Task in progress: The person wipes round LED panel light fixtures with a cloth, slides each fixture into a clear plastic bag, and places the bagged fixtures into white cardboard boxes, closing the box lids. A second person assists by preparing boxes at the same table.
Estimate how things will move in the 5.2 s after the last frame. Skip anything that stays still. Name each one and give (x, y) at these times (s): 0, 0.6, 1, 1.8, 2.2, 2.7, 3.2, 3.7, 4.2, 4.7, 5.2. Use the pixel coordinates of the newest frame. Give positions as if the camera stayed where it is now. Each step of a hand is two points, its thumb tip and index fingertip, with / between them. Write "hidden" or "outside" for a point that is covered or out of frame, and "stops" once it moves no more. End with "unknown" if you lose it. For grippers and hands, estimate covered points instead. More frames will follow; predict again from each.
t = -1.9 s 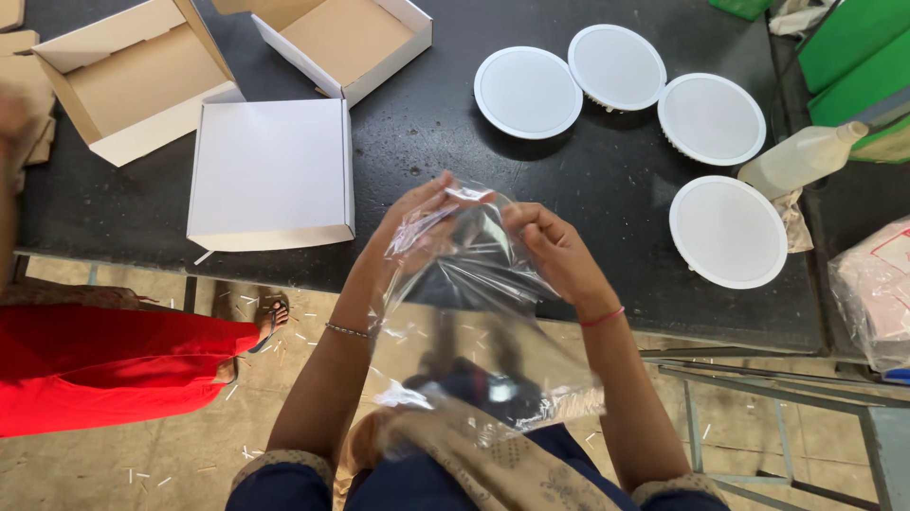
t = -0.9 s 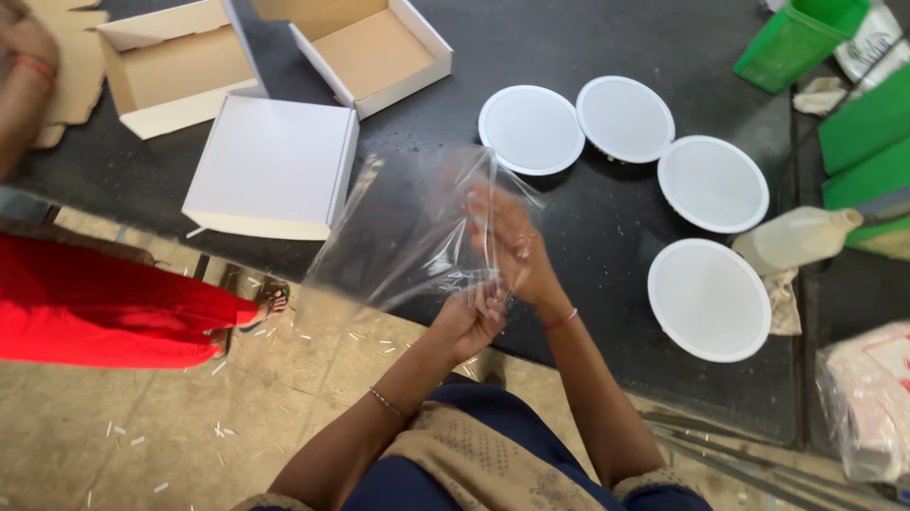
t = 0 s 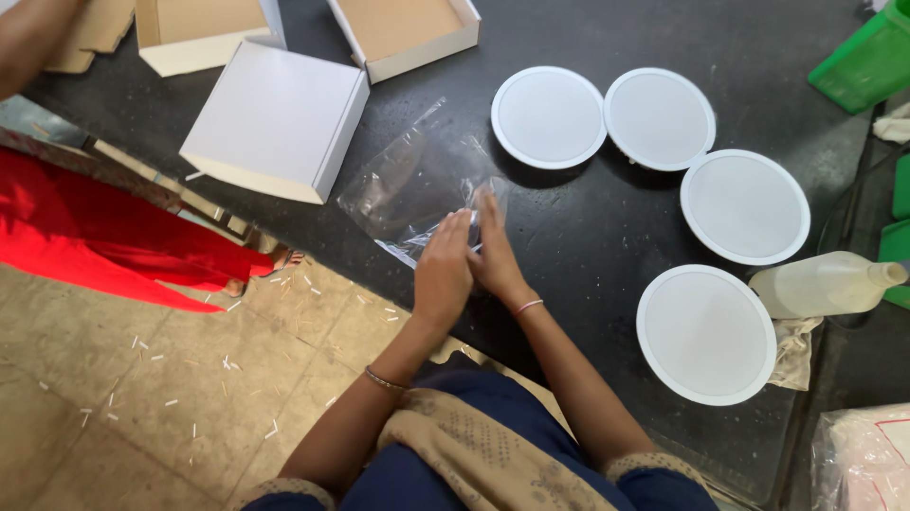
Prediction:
clear plastic bag: (419, 185) (392, 191) (402, 203) (422, 175) (429, 201) (415, 200) (419, 212) (471, 184) (447, 186) (430, 169) (415, 182)
round white LED panel light: (549, 118) (549, 118) (544, 122) (554, 289) (543, 287) (520, 274) (505, 256) (529, 239) (494, 205) (452, 181) (421, 181)
left hand: (464, 250)/(466, 204) (439, 207)/(455, 171) (455, 218)/(467, 202) (500, 222)/(494, 217) (501, 218)/(494, 216) (519, 236)/(518, 227) (492, 202)/(495, 192) (476, 216)/(489, 197) (472, 260)/(487, 228) (446, 263)/(463, 237) (362, 247)/(376, 201)
right hand: (455, 244)/(476, 190) (569, 178)/(567, 140) (566, 155)/(560, 137) (628, 263)/(612, 266) (615, 262)/(598, 263) (588, 252)/(571, 255) (560, 261)/(546, 253) (581, 258)/(570, 249) (544, 220)/(538, 210) (490, 207)/(494, 187) (468, 204)/(472, 189)

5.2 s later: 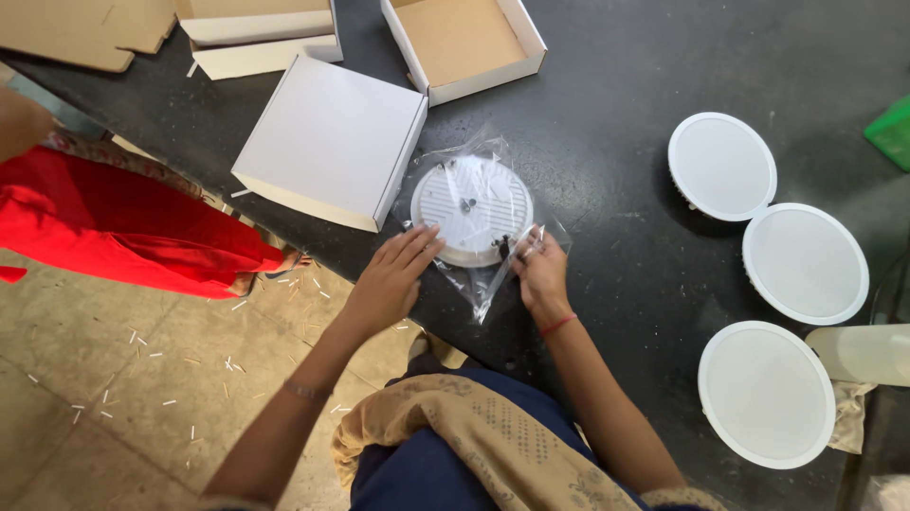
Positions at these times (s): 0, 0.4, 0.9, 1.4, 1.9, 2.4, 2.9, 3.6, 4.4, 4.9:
clear plastic bag: (473, 216) (467, 203) (531, 256) (535, 303) (540, 320) (538, 321) (552, 323) (542, 333) (536, 329) (652, 196)
round white LED panel light: (472, 210) (460, 193) (521, 284) (528, 331) (527, 334) (527, 335) (531, 334) (536, 342) (540, 334) (649, 195)
white cardboard box: (464, 40) (464, 40) (464, 40) (464, 40) (464, 40) (464, 40) (464, 40) (464, 40) (464, 40) (527, 138)
left hand: (421, 286)/(443, 240) (464, 251)/(481, 236) (488, 209)/(485, 220) (522, 256)/(522, 261) (540, 289)/(556, 244) (541, 277)/(540, 254) (592, 350)/(581, 281) (553, 298)/(562, 289) (521, 123)/(510, 73) (508, 200)/(523, 195)
right hand: (519, 238)/(523, 222) (513, 222)/(512, 218) (605, 259)/(590, 250) (568, 312)/(552, 288) (562, 322)/(546, 297) (564, 312)/(554, 299) (561, 306)/(552, 285) (560, 303)/(552, 292) (576, 314)/(582, 297) (676, 246)/(716, 240)

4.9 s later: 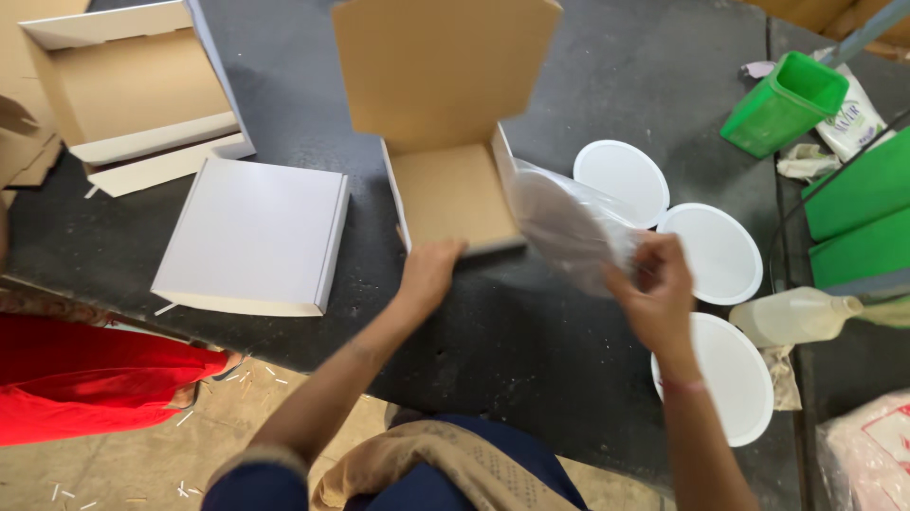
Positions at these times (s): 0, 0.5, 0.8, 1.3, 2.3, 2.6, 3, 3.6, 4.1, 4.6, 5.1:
clear plastic bag: (572, 227) (471, 250) (474, 263) (477, 265) hidden hidden hidden hidden hidden hidden hidden
round white LED panel light: (569, 227) (473, 254) (474, 268) (477, 270) hidden hidden hidden hidden hidden hidden hidden
white cardboard box: (452, 192) (476, 262) (475, 259) (476, 260) (477, 269) (481, 258) (491, 178) (496, 166) (497, 167) stops
left hand: (448, 252)/(460, 244) (445, 343)/(460, 327) (414, 245)/(391, 215) (417, 123)/(396, 104) (419, 345)/(417, 277) (420, 316)/(410, 247) (434, 140)/(412, 114) (426, 85)/(422, 88) (429, 89)/(430, 92) (432, 141)/(425, 130) (441, 163)/(423, 141)
right hand: (603, 266)/(633, 255) (497, 300)/(495, 294) (504, 321)/(502, 311) (576, 159)/(593, 138) (534, 355)/(539, 287) (548, 322)/(549, 266) (579, 153)/(597, 132) (596, 124)/(595, 116) (594, 136)/(596, 126) (580, 170)/(588, 152) (584, 192)/(602, 197)

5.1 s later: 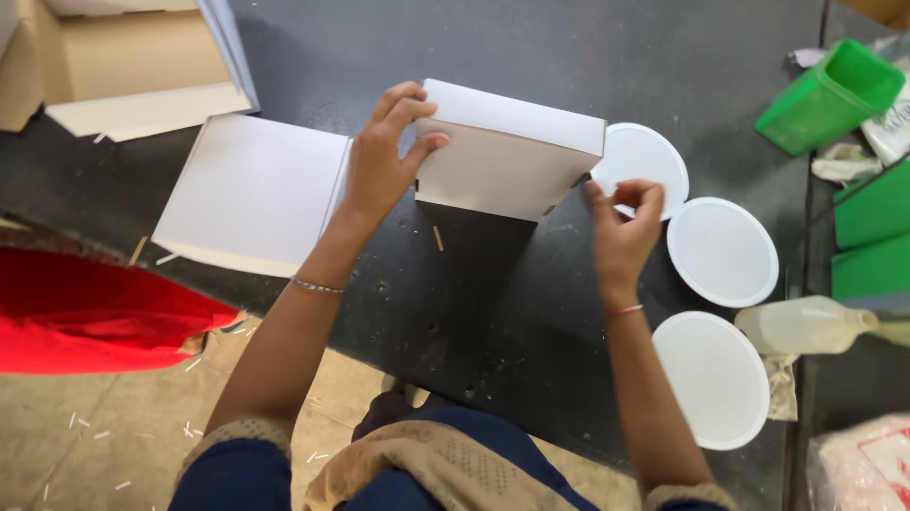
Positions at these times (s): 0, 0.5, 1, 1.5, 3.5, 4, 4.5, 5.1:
white cardboard box: (505, 150) (503, 149) (509, 195) (398, 224) (243, 180) stops
left hand: (445, 134)/(427, 110) (417, 139)/(436, 100) (406, 257)/(421, 201) (272, 302)/(261, 285) outside unknown
right hand: (594, 178)/(613, 184) (556, 189)/(560, 201) (610, 231)/(538, 241) (463, 256)/(442, 245) (826, 482)/(846, 486) unknown

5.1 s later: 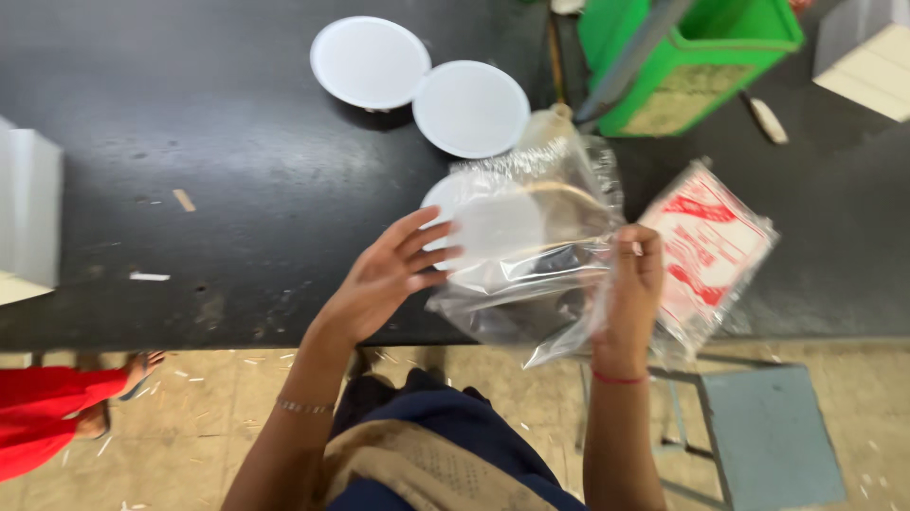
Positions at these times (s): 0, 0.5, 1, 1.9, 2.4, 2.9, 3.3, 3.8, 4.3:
clear plastic bag: (529, 248) (342, 248) (250, 222) (194, 258) (264, 288) (291, 273) (306, 286) (252, 290) (347, 213)
left hand: (414, 273)/(440, 212) (170, 272)/(167, 227) (267, 308)/(251, 288) (269, 284)/(249, 248) (280, 225)/(287, 210) (260, 195)/(267, 209) (247, 203)/(261, 211) (306, 221)/(317, 237) (359, 298)/(362, 307)
right hand: (627, 238)/(626, 244) (437, 196)/(439, 202) (343, 175)/(349, 182) (291, 259)/(293, 258) (307, 254)/(309, 247) (323, 221)/(326, 224) (370, 205)/(364, 234) (324, 269)/(302, 240) (297, 196)/(318, 141)

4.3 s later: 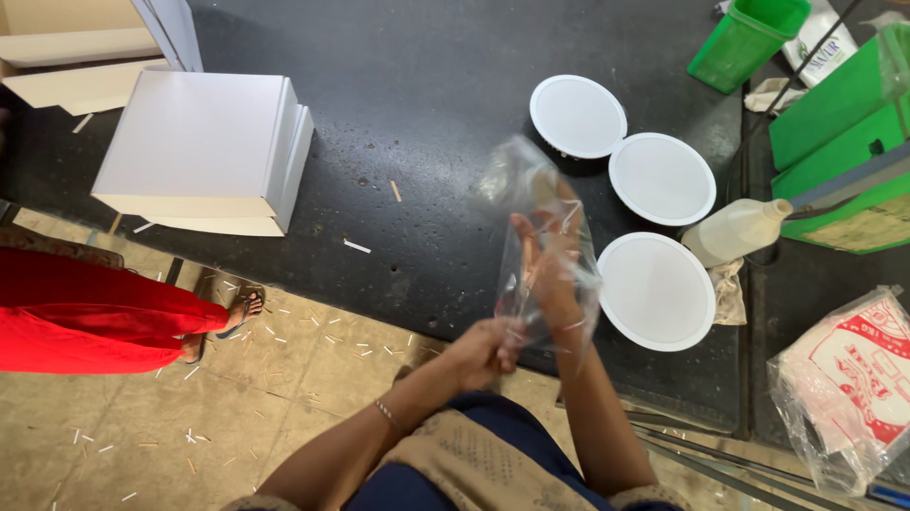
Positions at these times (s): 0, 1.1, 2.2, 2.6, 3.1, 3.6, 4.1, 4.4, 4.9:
clear plastic bag: (543, 244) (442, 240) (440, 232) (472, 235) (521, 221) (528, 236) (514, 222) (505, 202) (505, 280)
round white LED panel light: (654, 291) (654, 291) (557, 317) (539, 307) (534, 286) (527, 256) (516, 224) (507, 200) (489, 301)
left hand: (514, 320)/(517, 330) (464, 276)/(485, 245) (533, 255)/(528, 245) (580, 276)/(570, 250) (578, 292)/(580, 262) (537, 299)/(542, 252) (481, 263)/(504, 245) (494, 243)/(508, 233) (463, 202)/(462, 213)
right hand: (523, 221)/(549, 179) (454, 337)/(452, 314) (627, 333)/(619, 322) (598, 331)/(591, 315) (579, 320)/(577, 299) (563, 294)/(561, 278) (551, 255)/(550, 240) (541, 231)/(536, 221) (611, 256)/(593, 246)

